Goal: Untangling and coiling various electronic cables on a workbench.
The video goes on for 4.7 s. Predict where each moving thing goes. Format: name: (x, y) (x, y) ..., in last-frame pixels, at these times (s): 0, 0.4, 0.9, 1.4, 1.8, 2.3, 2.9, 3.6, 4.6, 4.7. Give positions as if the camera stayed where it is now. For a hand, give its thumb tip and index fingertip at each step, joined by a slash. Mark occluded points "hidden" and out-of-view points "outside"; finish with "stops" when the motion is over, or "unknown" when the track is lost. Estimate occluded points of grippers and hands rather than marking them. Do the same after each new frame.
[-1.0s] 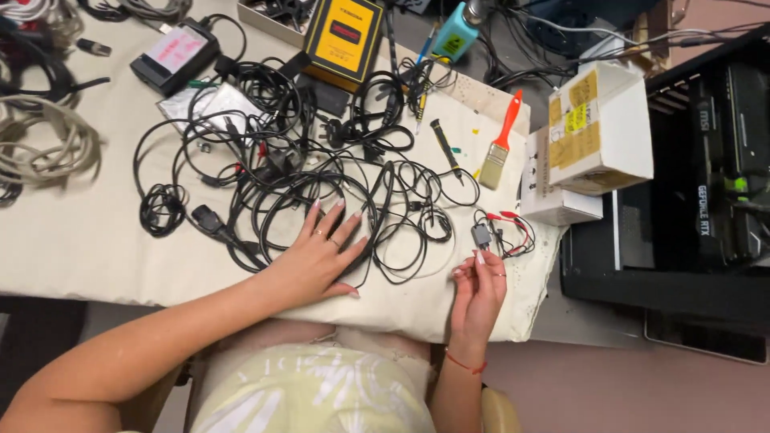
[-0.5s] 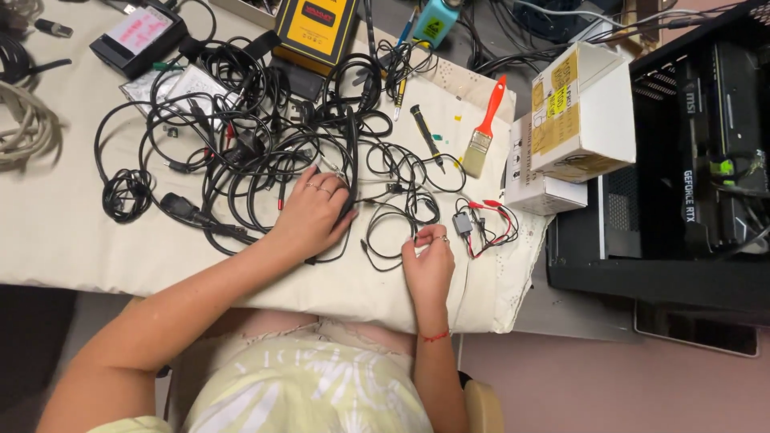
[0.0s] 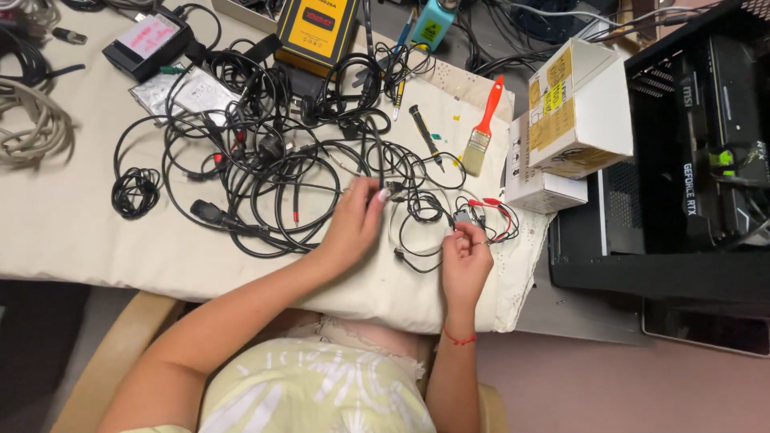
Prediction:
short flat black cable: (425, 239) (442, 235) (423, 228) (395, 192) (372, 230) (388, 214) (380, 209) (384, 222) (358, 232) (358, 235)
left hand: (384, 196)/(384, 190) (380, 188)/(370, 163) (393, 213)/(394, 243) (351, 183)/(355, 215) (383, 227)/(379, 221) (377, 229)/(365, 237) (360, 216)/(373, 243) (367, 218)/(372, 246) (359, 194)/(358, 223) (360, 198)/(345, 228)
right hand: (453, 240)/(456, 228) (474, 234)/(478, 226) (456, 217)/(461, 215) (436, 195)/(436, 179) (352, 257)/(346, 252) (426, 255)/(411, 239) (400, 230)/(449, 199) (395, 235)/(424, 213) (369, 263)/(377, 254) (393, 263)/(396, 265)

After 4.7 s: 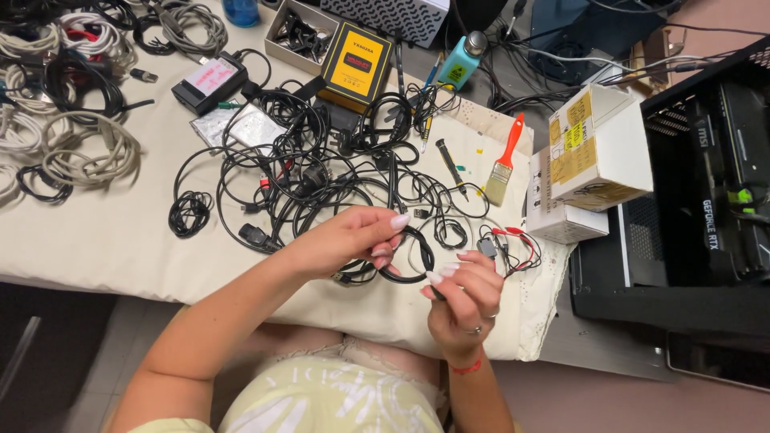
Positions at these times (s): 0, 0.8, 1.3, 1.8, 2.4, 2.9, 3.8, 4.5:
short flat black cable: (408, 253) (409, 235) (423, 244) (407, 257) (404, 244) (311, 221) (148, 54) (148, 54)
left hand: (405, 221)/(389, 247) (399, 227)/(414, 220) (396, 249)/(417, 243) (391, 291)/(411, 229) (398, 261)/(397, 245) (313, 224)/(313, 207) (132, 51)/(130, 48) (296, 212)/(302, 196)
right hand: (433, 281)/(437, 282) (416, 279)/(427, 260) (429, 259)/(443, 248) (422, 272)/(437, 262) (420, 268)/(438, 269) (337, 245)/(348, 246) (323, 233)/(325, 229) (399, 257)/(403, 255)

